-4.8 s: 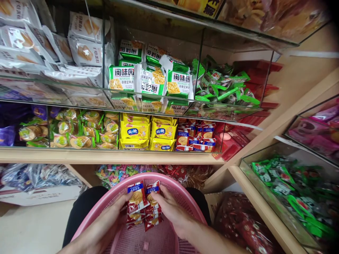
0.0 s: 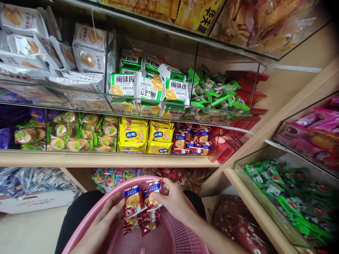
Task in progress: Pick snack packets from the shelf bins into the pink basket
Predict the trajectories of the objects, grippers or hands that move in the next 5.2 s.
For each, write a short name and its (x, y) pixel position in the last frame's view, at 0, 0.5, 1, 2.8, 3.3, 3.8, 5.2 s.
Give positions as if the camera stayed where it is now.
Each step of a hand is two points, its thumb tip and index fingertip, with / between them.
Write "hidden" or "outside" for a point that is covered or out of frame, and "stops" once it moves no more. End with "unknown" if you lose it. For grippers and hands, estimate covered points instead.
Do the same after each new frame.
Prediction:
pink plastic basket: (139, 226) (139, 226) (139, 226) (135, 217) (133, 215) (136, 218) (136, 212)
red and blue biscuit packet: (154, 193) (151, 194) (149, 194) (140, 195) stops

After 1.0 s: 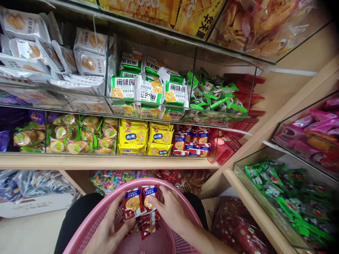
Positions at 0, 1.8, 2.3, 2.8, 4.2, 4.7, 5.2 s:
pink plastic basket: (139, 227) (135, 220) (133, 218) (136, 221) (136, 215) (139, 213) (139, 214)
red and blue biscuit packet: (150, 197) (146, 187) stops
right hand: (152, 196)/(156, 191) (184, 207)/(182, 197) (181, 201)/(179, 192) (181, 201)/(180, 191) (181, 191)/(180, 187) (178, 132)/(174, 130) (177, 134)/(170, 129)

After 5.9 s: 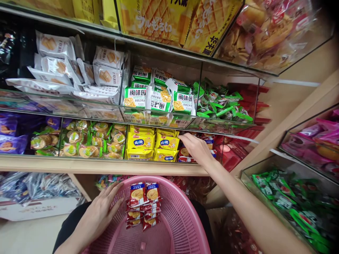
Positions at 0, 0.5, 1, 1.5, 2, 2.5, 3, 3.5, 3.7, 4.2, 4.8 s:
pink plastic basket: (145, 223) (145, 228) (144, 230) (144, 234) (142, 242) (140, 249) stops
yellow cracker packet: (167, 143) (167, 143) (168, 143) (169, 147) (170, 186) (134, 253) (128, 252) (126, 253) (122, 248) (117, 244) outside
right hand: (185, 141)/(177, 138) (183, 143)/(176, 139) (173, 149)/(178, 142) (172, 151)/(173, 146) (173, 193)/(174, 182) outside/(145, 248) (133, 249)/(136, 248) (130, 253)/(131, 253) (123, 251)/(127, 249) (116, 249)/(119, 248) outside

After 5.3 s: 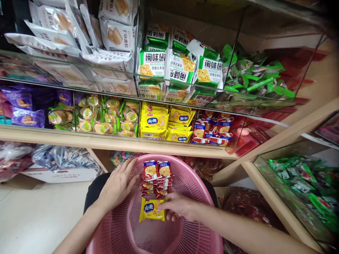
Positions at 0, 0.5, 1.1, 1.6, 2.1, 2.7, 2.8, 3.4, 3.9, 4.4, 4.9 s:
pink plastic basket: (154, 212) (154, 206) (156, 196) (155, 194) (155, 195) (155, 195) (155, 195) (155, 199) (156, 204) (156, 198) (156, 195)
yellow cracker packet: (154, 121) (154, 121) (154, 121) (154, 121) (152, 121) (153, 120) (153, 120) (159, 133) (155, 214) (154, 211) (154, 207)
right hand: (159, 208)/(160, 207) (164, 206)/(166, 202) (177, 182)/(178, 186) (158, 126)/(158, 113) (154, 126)/(158, 114) (155, 126)/(156, 116) (155, 126)/(155, 118) (160, 139)/(160, 131) (159, 219)/(160, 208) (158, 215)/(156, 201) (151, 218)/(157, 201)

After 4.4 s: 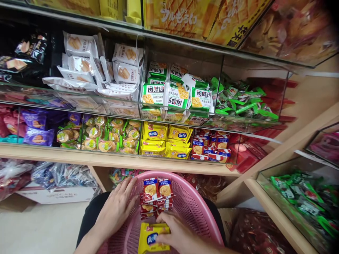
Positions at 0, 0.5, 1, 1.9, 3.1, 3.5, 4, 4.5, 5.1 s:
pink plastic basket: (157, 222) (157, 218) (157, 217) (156, 214) (155, 214) (156, 217) (157, 224) stops
yellow cracker packet: (154, 238) (154, 233) (154, 230) (155, 232) (155, 232) (155, 232) (155, 232) hidden hidden
yellow cracker packet: hidden hidden hidden (154, 133) (153, 134) (153, 138) (157, 196) (154, 231) (155, 228)
right hand: (158, 243)/(157, 226) (152, 247)/(158, 226) outside/(139, 251) (158, 144)/(155, 139) (160, 138)/(158, 132) (160, 139)/(158, 137) (165, 205)/(163, 197) (160, 235)/(159, 229) (161, 225)/(159, 219)

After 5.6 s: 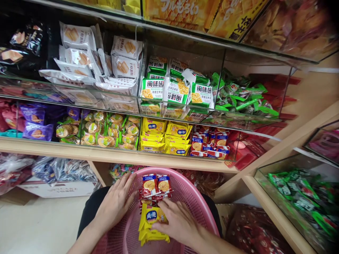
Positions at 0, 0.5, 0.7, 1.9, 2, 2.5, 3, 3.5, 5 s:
pink plastic basket: (156, 219) (156, 219) (155, 220) (155, 212) (154, 212) (155, 215) (154, 219) stops
yellow cracker packet: hidden hidden hidden (174, 130) (174, 130) (176, 131) (179, 196) (172, 236) (156, 213)
right hand: (153, 227)/(160, 213) (152, 250)/(153, 222) (153, 235)/(153, 218) (174, 136)/(173, 123) (175, 136)/(173, 124) (178, 136)/(170, 126) (179, 188)/(179, 173) (174, 232)/(170, 209) (162, 216)/(165, 205)

